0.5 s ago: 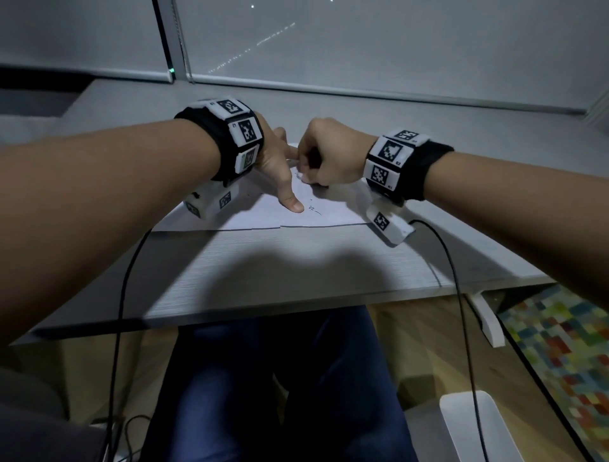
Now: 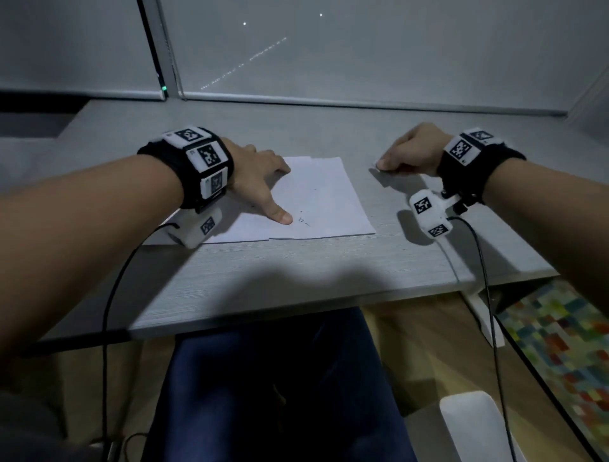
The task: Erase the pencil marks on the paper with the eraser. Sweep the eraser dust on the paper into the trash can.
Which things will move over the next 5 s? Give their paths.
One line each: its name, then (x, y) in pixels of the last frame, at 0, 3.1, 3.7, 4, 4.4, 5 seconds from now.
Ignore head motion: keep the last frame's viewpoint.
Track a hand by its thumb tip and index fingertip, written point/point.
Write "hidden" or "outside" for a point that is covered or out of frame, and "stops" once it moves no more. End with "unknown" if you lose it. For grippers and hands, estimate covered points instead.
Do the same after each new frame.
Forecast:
white sheet of paper: (273, 200) (467, 172) outside outside (471, 393) (472, 419)
small eraser: (376, 169) hidden (389, 184) (389, 184) (389, 184) hidden
left hand: (292, 222)/(284, 167) (344, 166)/(314, 172) outside/(604, 328) (498, 365)/(504, 362) (402, 351)/(393, 349) (418, 390)/(408, 373)
right hand: (378, 170)/(383, 167) (564, 190)/(599, 204) outside outside outside (469, 419)/(460, 413)

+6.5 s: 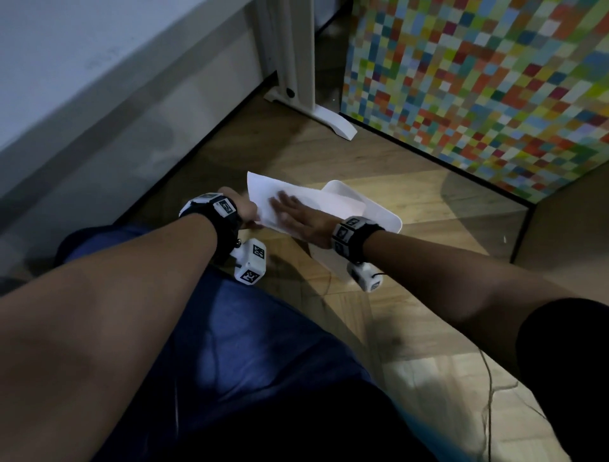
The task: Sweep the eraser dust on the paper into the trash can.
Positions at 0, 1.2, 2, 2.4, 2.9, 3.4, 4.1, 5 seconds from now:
white sheet of paper: (304, 206) (298, 199) (294, 200) (292, 199) (294, 198) (289, 193) (290, 194) (377, 40)
left hand: (260, 222)/(252, 220) (256, 212)/(247, 211) (250, 208)/(231, 205) (252, 208)/(234, 206) (251, 207)/(244, 208) (243, 205)/(236, 206) (236, 206)/(228, 211) (247, 54)/(238, 37)
right hand: (286, 217)/(280, 203) (293, 220)/(289, 222) (332, 230)/(346, 246) (285, 228)/(278, 217) (278, 205)/(273, 185) (288, 210)/(290, 216) (335, 218)/(348, 227) (476, 69)/(485, 86)

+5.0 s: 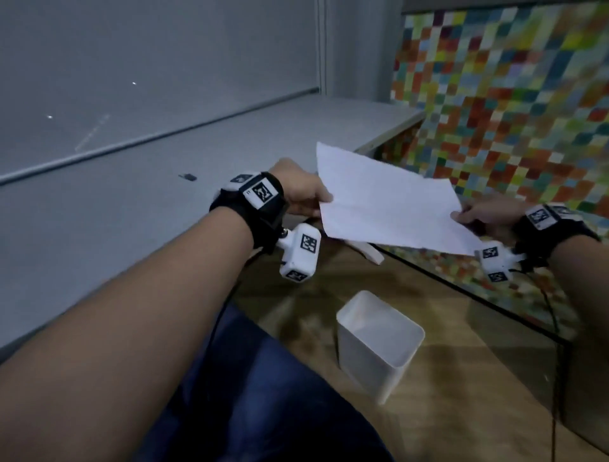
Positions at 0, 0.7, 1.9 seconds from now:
white sheet of paper: (390, 204) (93, 215) (85, 239)
left hand: (326, 207)/(323, 200) outside (15, 268)/outside
right hand: (453, 220)/(460, 230) (173, 177)/(185, 174) (146, 214)/(147, 190)

